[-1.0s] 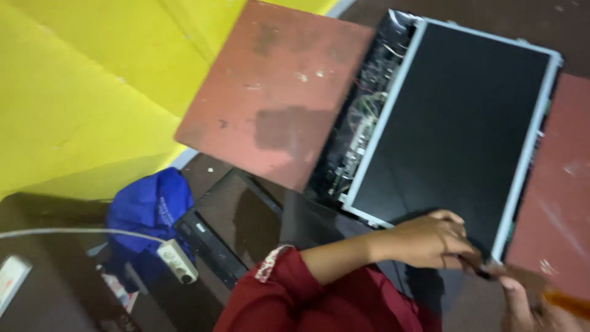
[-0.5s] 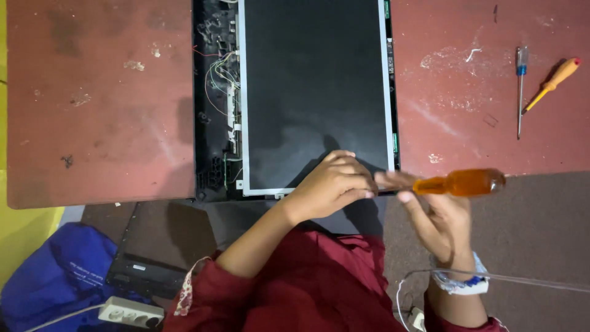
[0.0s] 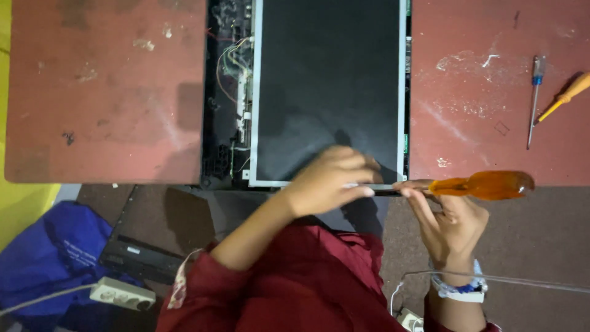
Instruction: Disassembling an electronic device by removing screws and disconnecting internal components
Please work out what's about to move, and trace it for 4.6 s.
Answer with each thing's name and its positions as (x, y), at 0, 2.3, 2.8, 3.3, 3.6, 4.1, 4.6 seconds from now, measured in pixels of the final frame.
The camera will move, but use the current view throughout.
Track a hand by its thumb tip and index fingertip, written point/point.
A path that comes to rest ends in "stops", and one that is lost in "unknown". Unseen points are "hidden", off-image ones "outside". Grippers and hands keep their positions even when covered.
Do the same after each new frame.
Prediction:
opened LCD monitor: (309, 88) (309, 88) (315, 73) (326, 60) stops
long screwdriver with translucent amber handle: (439, 187) (545, 254) (516, 221) (471, 260) (469, 267) (484, 260) (477, 213)
left hand: (366, 189)/(375, 178) (137, 102)/(139, 99) (225, 121)/(231, 115) (305, 182)/(319, 183) (321, 190)/(331, 204) (334, 203)/(344, 208) (340, 195)/(347, 192)
right hand: (404, 188)/(407, 186) (530, 238)/(519, 243) (494, 212)/(482, 215) (454, 252)/(455, 241) (458, 265)/(459, 252) (471, 254)/(467, 246) (434, 203)/(433, 198)

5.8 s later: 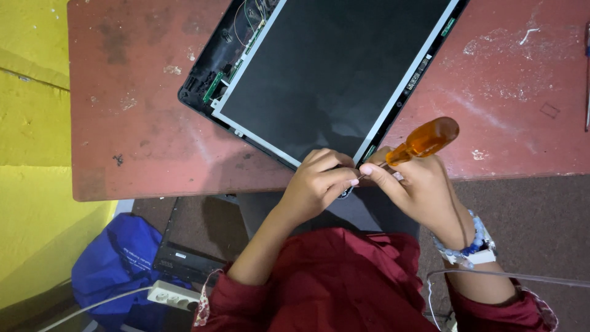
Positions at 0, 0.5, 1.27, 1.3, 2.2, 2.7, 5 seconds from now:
long screwdriver with translucent amber handle: (396, 157) (392, 165) (392, 178) (391, 178) (379, 184) (376, 177) hidden
black plastic monitor bezel: (205, 240) (205, 240) (205, 240) (205, 240) (205, 240) (205, 240) (208, 43)
left hand: (356, 179)/(359, 179) (358, 182)/(355, 181) (355, 192)/(358, 181) (356, 191)/(358, 181) (361, 188)/(359, 181) (361, 184)/(358, 184) (203, 105)/(187, 118)
right hand: (357, 168)/(364, 170) (349, 177)/(358, 174) (366, 181)/(364, 180) (365, 182)/(365, 181) (342, 192)/(354, 182) (357, 182)/(363, 177) unknown

